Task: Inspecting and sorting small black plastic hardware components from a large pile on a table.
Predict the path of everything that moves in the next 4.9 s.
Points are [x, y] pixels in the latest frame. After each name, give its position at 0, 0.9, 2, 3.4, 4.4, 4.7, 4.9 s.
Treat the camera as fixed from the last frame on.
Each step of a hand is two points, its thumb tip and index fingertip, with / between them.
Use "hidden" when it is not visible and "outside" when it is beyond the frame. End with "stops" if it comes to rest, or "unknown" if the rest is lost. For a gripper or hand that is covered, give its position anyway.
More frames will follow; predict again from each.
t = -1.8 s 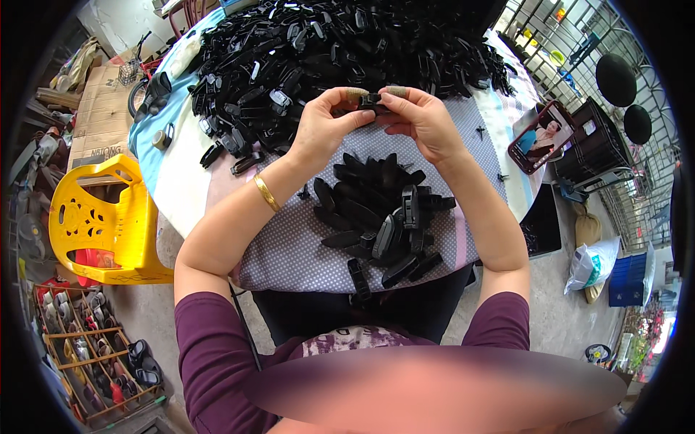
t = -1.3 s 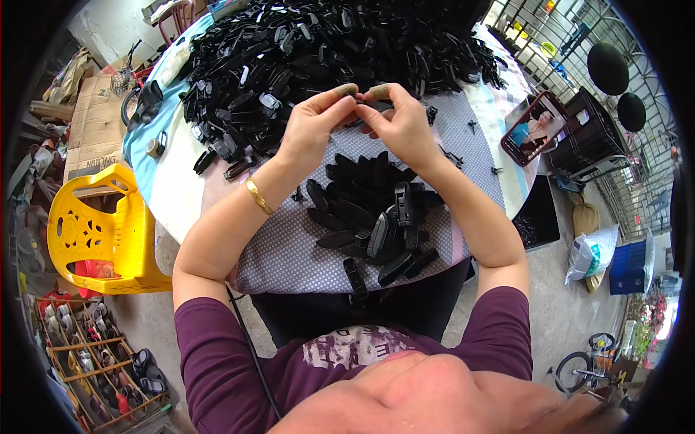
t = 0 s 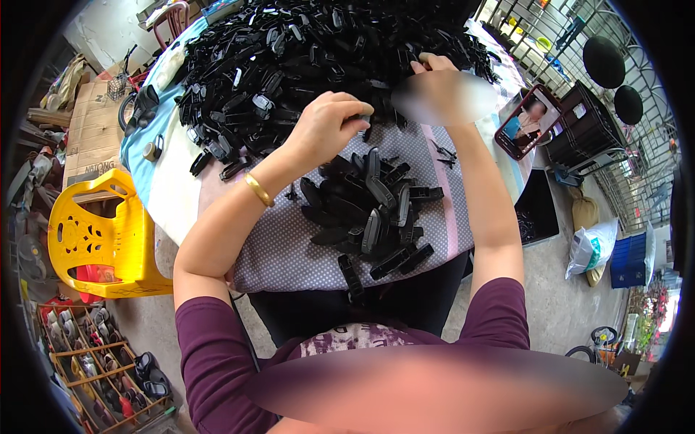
black plastic clip part: [366, 122] [352, 102] [358, 100] hidden hidden hidden hidden
black plastic clip part: hidden hidden hidden [384, 77] [349, 98] stops
left hand: [366, 129]/[369, 114] [346, 101]/[352, 93] [343, 94]/[353, 79] [373, 99]/[376, 70] [337, 96]/[342, 79] [335, 91]/[343, 77] [337, 96]/[348, 82]
right hand: [409, 65]/[417, 62] [372, 83]/[362, 78] [347, 117]/[351, 112] [398, 71]/[395, 53] [361, 98]/[354, 90] [348, 118]/[350, 106] [346, 122]/[347, 116]

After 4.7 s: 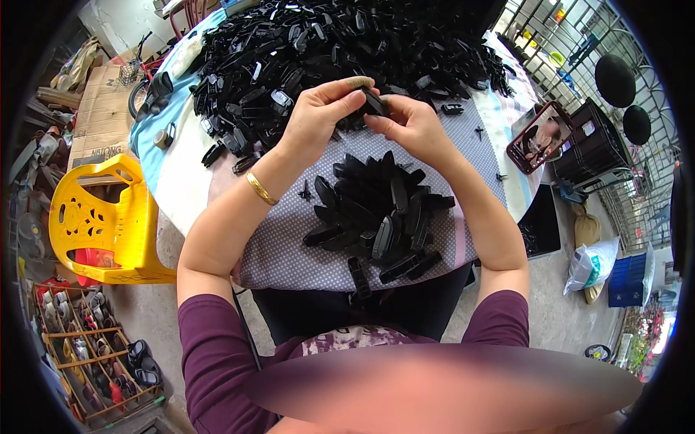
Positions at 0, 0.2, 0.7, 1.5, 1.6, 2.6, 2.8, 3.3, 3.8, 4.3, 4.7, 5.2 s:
black plastic clip part: [374, 103] [373, 105] [375, 143] [375, 205] stops
black plastic clip part: hidden hidden hidden [368, 104] [372, 105] [376, 105] [374, 103] [371, 126] [367, 148] stops
black plastic clip part: hidden hidden hidden hidden hidden hidden hidden [431, 99] [397, 86] [374, 94] stops
left hand: [358, 93]/[367, 80] [360, 98]/[372, 86] [405, 193]/[425, 172] [365, 117]/[367, 101] [367, 107]/[367, 94] [364, 99]/[377, 84] [364, 98]/[377, 85] [376, 126]/[377, 112] [365, 107]/[362, 81] [368, 103]/[372, 89] [364, 101]/[368, 88] [365, 96]/[374, 85]
right hand: [368, 121]/[370, 109] [366, 125]/[367, 119] [454, 82]/[453, 74] [391, 102]/[381, 91] [384, 104]/[374, 97] [369, 122]/[372, 112] [375, 125]/[373, 105] [431, 109]/[433, 94] [396, 92]/[396, 77] [384, 105]/[381, 87] [381, 109]/[379, 92] [367, 117]/[372, 104]

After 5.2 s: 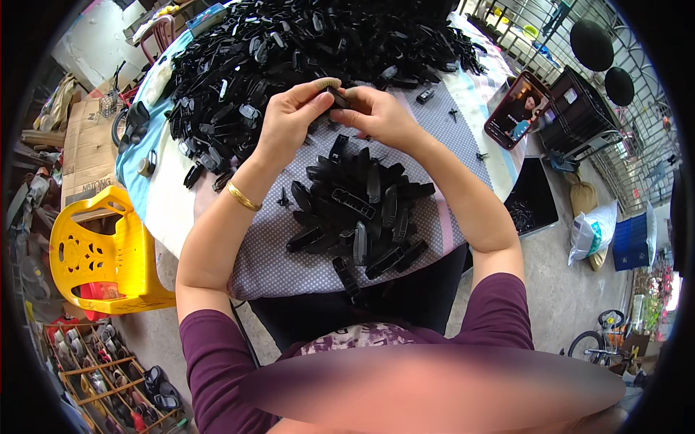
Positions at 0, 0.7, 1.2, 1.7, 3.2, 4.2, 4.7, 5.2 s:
black plastic clip part: hidden hidden hidden [350, 111] [337, 105] hidden hidden hidden
black plastic clip part: hidden hidden hidden hidden hidden [358, 110] [332, 102] [343, 100]
black plastic clip part: hidden hidden hidden hidden hidden hidden [374, 101] [361, 107]
left hand: [327, 96]/[336, 83] [382, 177]/[389, 153] [373, 116]/[378, 102] [344, 116]/[344, 96] [323, 104]/[329, 85] [356, 124]/[356, 104] [346, 112]/[338, 96] [339, 105]/[339, 86]
right hand: [334, 116]/[339, 102] [429, 73]/[431, 62] [411, 69]/[410, 60] [390, 59]/[389, 47] [334, 121]/[340, 96] [429, 75]/[427, 60] [371, 91]/[358, 63] [356, 96]/[352, 85]

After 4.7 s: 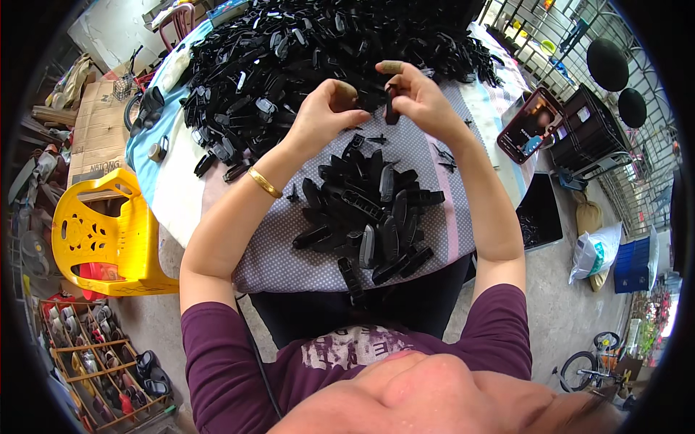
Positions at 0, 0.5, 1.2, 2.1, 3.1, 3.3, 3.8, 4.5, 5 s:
black plastic clip part: [350, 103] [361, 102] [357, 101] [399, 203] hidden hidden hidden hidden hidden
black plastic clip part: hidden hidden hidden hidden [370, 103] [341, 117] [352, 105] [352, 108] [353, 117]
left hand: [362, 115]/[356, 97] [356, 106]/[358, 88] [353, 99]/[356, 89] [389, 206]/[424, 172] [359, 112]/[369, 98] [347, 127]/[349, 107] [347, 114]/[347, 87] [347, 108]/[350, 89] [340, 111]/[348, 85]
right hand: [389, 96]/[378, 67] [374, 100]/[371, 88] [367, 102]/[364, 90] [459, 76]/[469, 54] [411, 72]/[403, 57] [402, 76]/[390, 51] [364, 92]/[354, 90] [356, 106]/[357, 109] [346, 139]/[351, 127]

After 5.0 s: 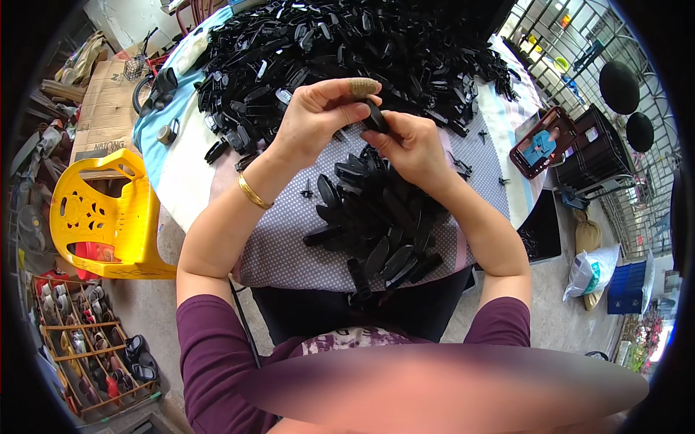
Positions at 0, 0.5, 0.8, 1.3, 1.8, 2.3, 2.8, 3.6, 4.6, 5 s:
black plastic clip part: [375, 117] [380, 189] [382, 231] stops
black plastic clip part: hidden hidden hidden [376, 103] [407, 97] [380, 99] [381, 102] [384, 109] hidden hidden
black plastic clip part: hidden hidden hidden hidden hidden hidden hidden hidden [403, 112] [378, 108]
left hand: [362, 111]/[372, 85] [397, 158]/[407, 139] [377, 116]/[377, 107] [361, 96]/[366, 99] [362, 89]/[367, 94] [371, 104]/[376, 85] [373, 107]/[377, 90] [375, 105]/[387, 90] [395, 120]/[386, 105] [384, 111]/[382, 93]
right hand: [365, 139]/[369, 127] [441, 101]/[446, 92] [413, 95]/[411, 80] [395, 112]/[391, 94] [401, 103]/[402, 84] [388, 115]/[387, 91] [386, 117]/[388, 96] [377, 126]/[384, 118] [411, 104]/[408, 88] [395, 105]/[396, 85]

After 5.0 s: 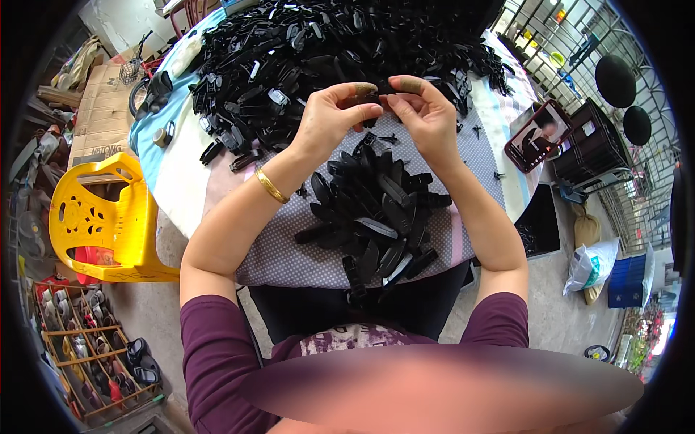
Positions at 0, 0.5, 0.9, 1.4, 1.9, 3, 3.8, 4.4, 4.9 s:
black plastic clip part: [370, 104] [373, 96] [373, 102] [388, 125] hidden hidden hidden hidden hidden
black plastic clip part: hidden hidden hidden hidden [335, 119] [372, 102] [380, 118] hidden hidden
black plastic clip part: hidden hidden hidden hidden hidden hidden hidden [421, 111] [365, 104]
black plastic clip part: hidden hidden hidden hidden hidden hidden hidden [449, 87] [414, 88]
left hand: [376, 107]/[375, 89] [370, 107]/[368, 87] [361, 95]/[372, 82] [384, 144]/[405, 116] [331, 124]/[342, 111] [361, 106]/[362, 82] [373, 115]/[380, 95] [392, 114]/[405, 114] [370, 106]/[370, 93]
right hand: [387, 102]/[388, 82] [378, 113]/[383, 85] [371, 118]/[374, 103] [415, 99]/[408, 84] [428, 90]/[431, 80] [384, 103]/[378, 102] [392, 109]/[390, 102] [441, 91]/[447, 80] [407, 84]/[406, 75]

